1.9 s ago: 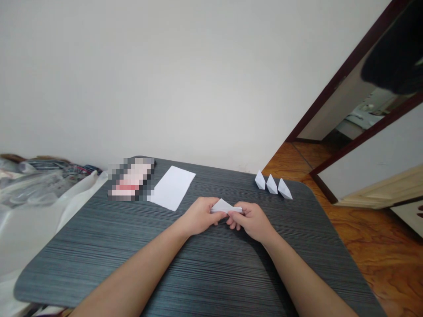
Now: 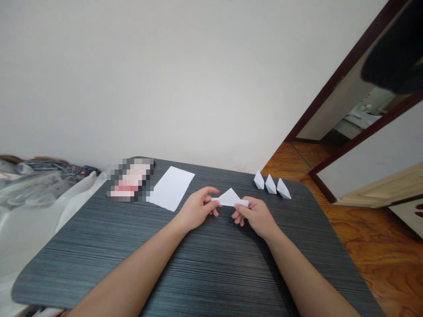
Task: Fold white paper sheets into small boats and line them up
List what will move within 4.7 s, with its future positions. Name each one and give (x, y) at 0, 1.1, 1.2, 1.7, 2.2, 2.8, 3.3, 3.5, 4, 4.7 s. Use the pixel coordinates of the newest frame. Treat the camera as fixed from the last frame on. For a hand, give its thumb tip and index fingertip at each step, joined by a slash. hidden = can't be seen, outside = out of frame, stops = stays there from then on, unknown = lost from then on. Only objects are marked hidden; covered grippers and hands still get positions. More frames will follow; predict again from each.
folded white paper triangle: (230, 198) (228, 197) (226, 195) (223, 196) (221, 200) (220, 203) (219, 202) (219, 203) stops
left hand: (219, 202)/(221, 194) (219, 202)/(219, 196) (218, 199)/(218, 194) (219, 202)/(221, 199) (220, 205)/(221, 205) (221, 208)/(222, 204) (221, 208)/(221, 204) (221, 208)/(221, 204) (222, 210)/(224, 211) (223, 209)/(224, 212)
right hand: (236, 205)/(237, 211) (235, 204)/(235, 209) (236, 202)/(236, 208) (236, 202)/(236, 208) (235, 204)/(234, 212) (235, 205)/(235, 202) (235, 207)/(235, 203) (234, 207)/(234, 205) (233, 208)/(229, 211) (232, 206)/(232, 205)

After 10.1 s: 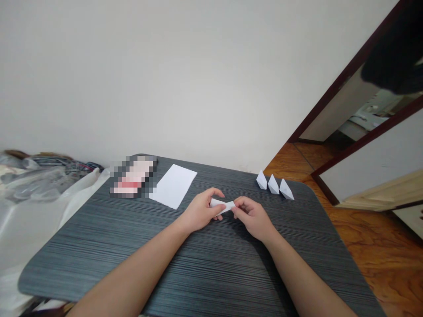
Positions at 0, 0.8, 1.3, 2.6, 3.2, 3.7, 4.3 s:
left hand: (225, 206)/(225, 199) (227, 209)/(227, 215) (228, 208)/(228, 212) (227, 207)/(226, 209) (226, 207)/(227, 212) stops
right hand: (234, 208)/(234, 212) (231, 210)/(232, 216) (232, 208)/(233, 215) (237, 210)/(228, 213) (237, 204)/(230, 203) (232, 212)/(231, 221) (231, 213)/(231, 220)

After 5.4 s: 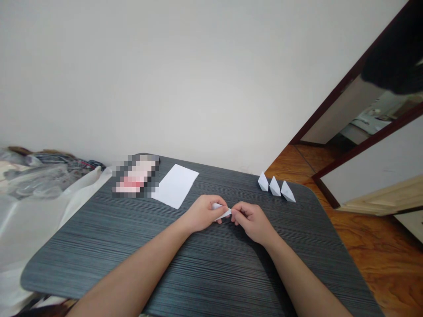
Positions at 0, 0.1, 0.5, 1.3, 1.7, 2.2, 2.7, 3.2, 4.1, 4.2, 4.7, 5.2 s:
folded white paper triangle: (223, 211) (223, 210) (223, 212) (222, 214) (224, 207) (226, 203) (225, 205) (223, 203) (237, 201) (235, 199) (230, 203) (228, 202)
left hand: (227, 209)/(229, 213) (226, 208)/(228, 212) (227, 209)/(228, 214) (226, 210)/(227, 215) (226, 203)/(228, 199) (227, 203)/(227, 208) (225, 200)/(225, 204) (224, 199)/(225, 192) (227, 205)/(228, 212) (227, 204)/(227, 213) (226, 203)/(229, 207) (225, 201)/(228, 206)
right hand: (234, 213)/(233, 220) (235, 212)/(234, 219) (234, 213)/(232, 220) (234, 212)/(233, 221) (238, 207)/(237, 216) (241, 204)/(238, 209) (240, 205)/(238, 198) (233, 213)/(227, 201) (243, 204)/(240, 214) (245, 202)/(239, 206) (239, 204)/(236, 205) (241, 206)/(242, 204)

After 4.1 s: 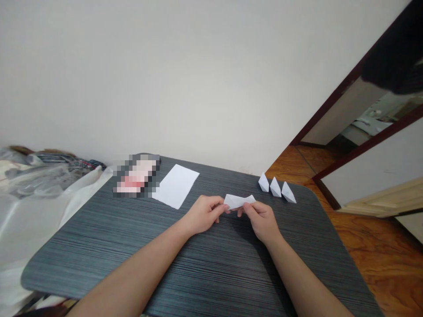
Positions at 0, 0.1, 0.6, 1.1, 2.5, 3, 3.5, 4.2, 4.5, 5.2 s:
folded white paper triangle: (237, 202) (236, 200) (230, 204) (229, 203) (225, 207) stops
right hand: (244, 204)/(240, 215) (245, 203)/(239, 206) (240, 205)/(237, 206) (241, 207)/(243, 205) (237, 210)/(236, 213) (236, 210)/(234, 215) (236, 210)/(234, 209) (237, 211)/(229, 205) (236, 211)/(230, 210) (236, 210)/(230, 212)

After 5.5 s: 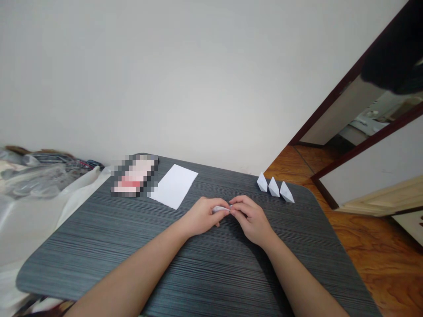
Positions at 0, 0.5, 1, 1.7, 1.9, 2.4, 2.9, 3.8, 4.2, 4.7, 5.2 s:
left hand: (228, 211)/(231, 213) (227, 211)/(230, 215) (227, 207)/(228, 213) (226, 205)/(227, 211) (227, 207)/(228, 212) (227, 205)/(228, 211) (227, 206)/(228, 210) (227, 206)/(229, 209) (227, 207)/(228, 203) (227, 210)/(230, 214) (228, 209)/(229, 214)

